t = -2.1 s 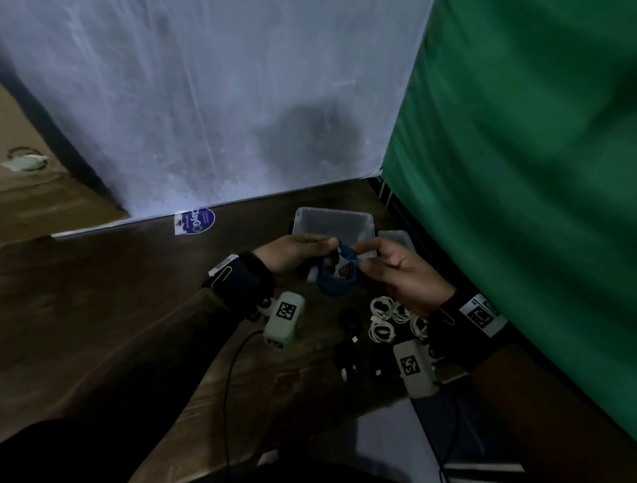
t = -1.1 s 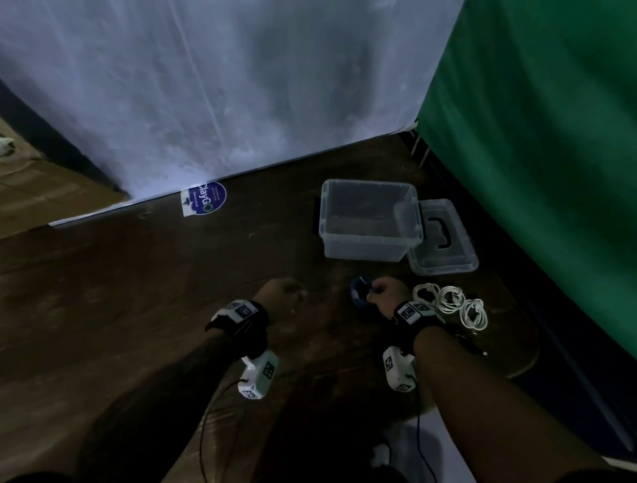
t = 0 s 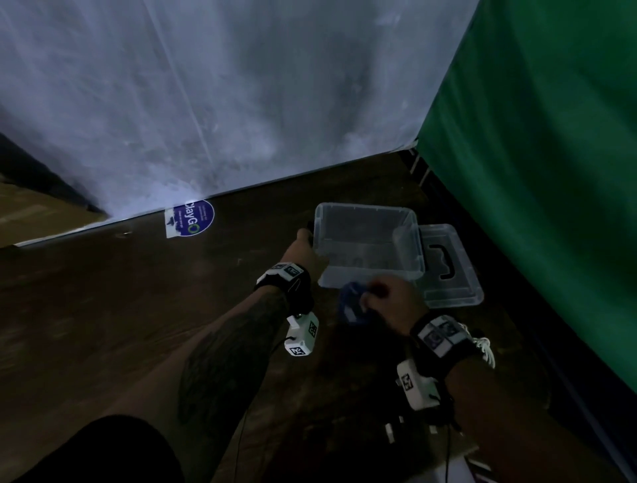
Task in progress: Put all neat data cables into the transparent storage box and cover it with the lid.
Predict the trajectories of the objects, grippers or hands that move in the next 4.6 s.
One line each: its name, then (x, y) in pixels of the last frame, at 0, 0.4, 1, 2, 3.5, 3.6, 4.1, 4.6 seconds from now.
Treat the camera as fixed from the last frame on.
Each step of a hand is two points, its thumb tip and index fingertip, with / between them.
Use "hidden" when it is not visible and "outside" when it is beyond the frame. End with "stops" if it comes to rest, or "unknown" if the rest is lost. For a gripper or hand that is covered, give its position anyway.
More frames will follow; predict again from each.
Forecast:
blue coiled data cable: (353, 304) (348, 270) (341, 310) stops
transparent storage box: (367, 245) (363, 272) (363, 281) (363, 276) (369, 286) (369, 286) (367, 291) (373, 292)
small black coiled cable: hidden hidden hidden (359, 348) (376, 311) stops
black coiled cable: (392, 412) (392, 412) (392, 412) (392, 412) (387, 404) (379, 396) (358, 280) (341, 292)
left hand: (327, 258)/(316, 240) (322, 284)/(318, 262) (322, 292)/(313, 285) (317, 295)/(309, 289) (322, 295)/(316, 287) (323, 295)/(316, 287) (327, 304)/(318, 299) (328, 303)/(319, 298)
right hand: (363, 298)/(365, 299) (360, 267)/(359, 264) (357, 284)/(355, 287) (367, 338)/(371, 329) (391, 395)/(388, 382) (386, 389)/(383, 376) (360, 275)/(369, 279) (392, 272)/(392, 275)

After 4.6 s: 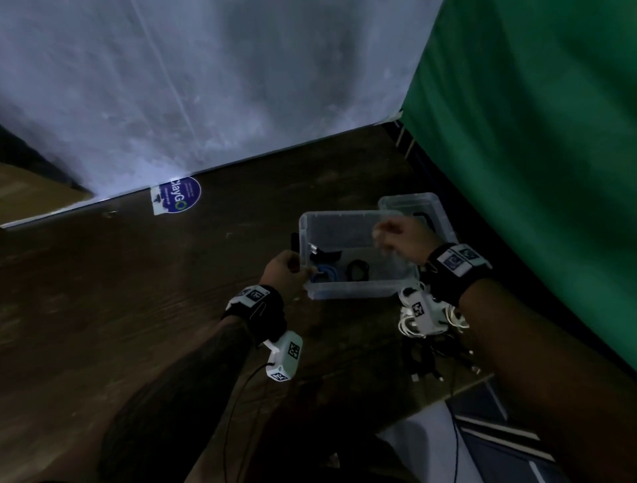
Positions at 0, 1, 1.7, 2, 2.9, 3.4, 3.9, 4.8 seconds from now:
black coiled cable: (419, 357) (419, 357) (419, 357) (419, 357) (369, 246) (357, 253) stops
white coiled cable: (411, 325) (403, 309) (351, 269) (355, 272) stops
white coiled cable: (412, 298) (412, 298) (412, 298) (412, 298) (412, 298) (412, 298) (408, 299) (375, 255)
left hand: (313, 267)/(305, 263) (316, 262)/(308, 257) (316, 263)/(306, 253) (317, 261)/(301, 228) (315, 244)/(305, 232) (309, 249)/(299, 245) stops
right hand: (373, 234)/(373, 237) (411, 311)/(414, 305) (354, 259)/(363, 260) (391, 286)/(393, 292) (382, 242)/(390, 236) (386, 233)/(388, 233) (396, 310)/(405, 295) (383, 265)/(384, 267)

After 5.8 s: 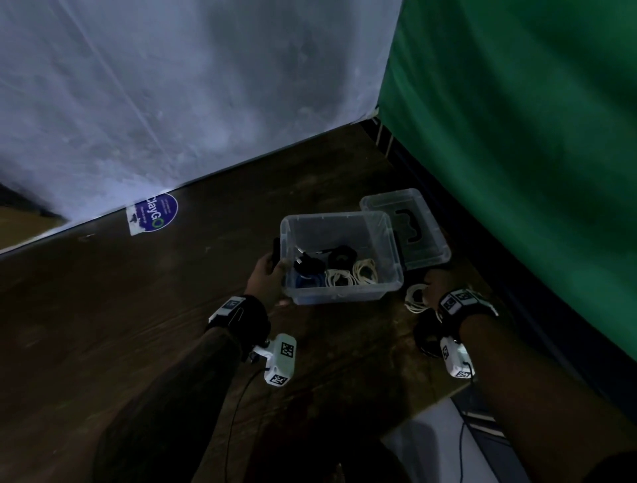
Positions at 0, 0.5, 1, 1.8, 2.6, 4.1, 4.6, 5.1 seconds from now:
transparent lid with black handle: (407, 229) (407, 229) (407, 229) (407, 229) (407, 229) (407, 229) (405, 227) (427, 277)
black coiled cable: (429, 335) (429, 335) (429, 335) (429, 335) hidden (339, 268) (338, 277) (338, 277)
white coiled cable: (417, 298) (394, 226) (316, 252) stops
white coiled cable: hidden hidden hidden (437, 298) (310, 277) stops
right hand: (424, 289)/(427, 283) (412, 225)/(417, 220) (341, 250)/(345, 250) (440, 304)/(449, 311) (324, 270)/(322, 268) (351, 262)/(347, 260) (412, 249)/(411, 246) (440, 281)/(451, 278)

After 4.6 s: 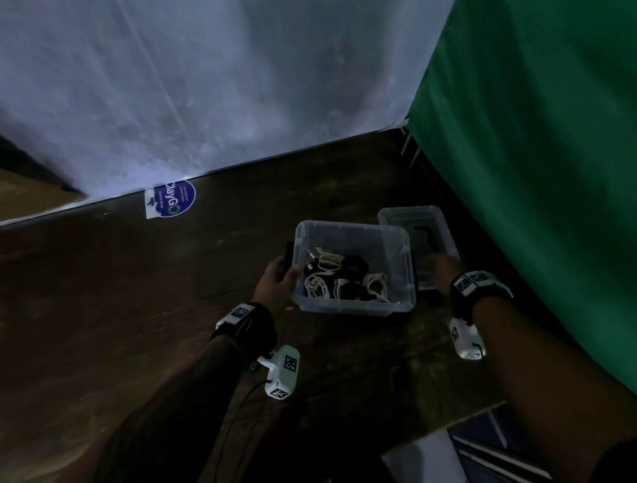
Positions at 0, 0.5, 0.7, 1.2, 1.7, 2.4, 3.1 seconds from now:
transparent lid with black handle: (422, 246) (438, 300) (440, 303) (447, 289) (465, 221) (348, 264) (352, 265)
right hand: (426, 269)/(425, 266) (451, 306)/(463, 304) (472, 319)/(480, 324) (477, 315)/(488, 319) (515, 246)/(519, 249) (394, 222)/(391, 214) (402, 267)/(411, 254)

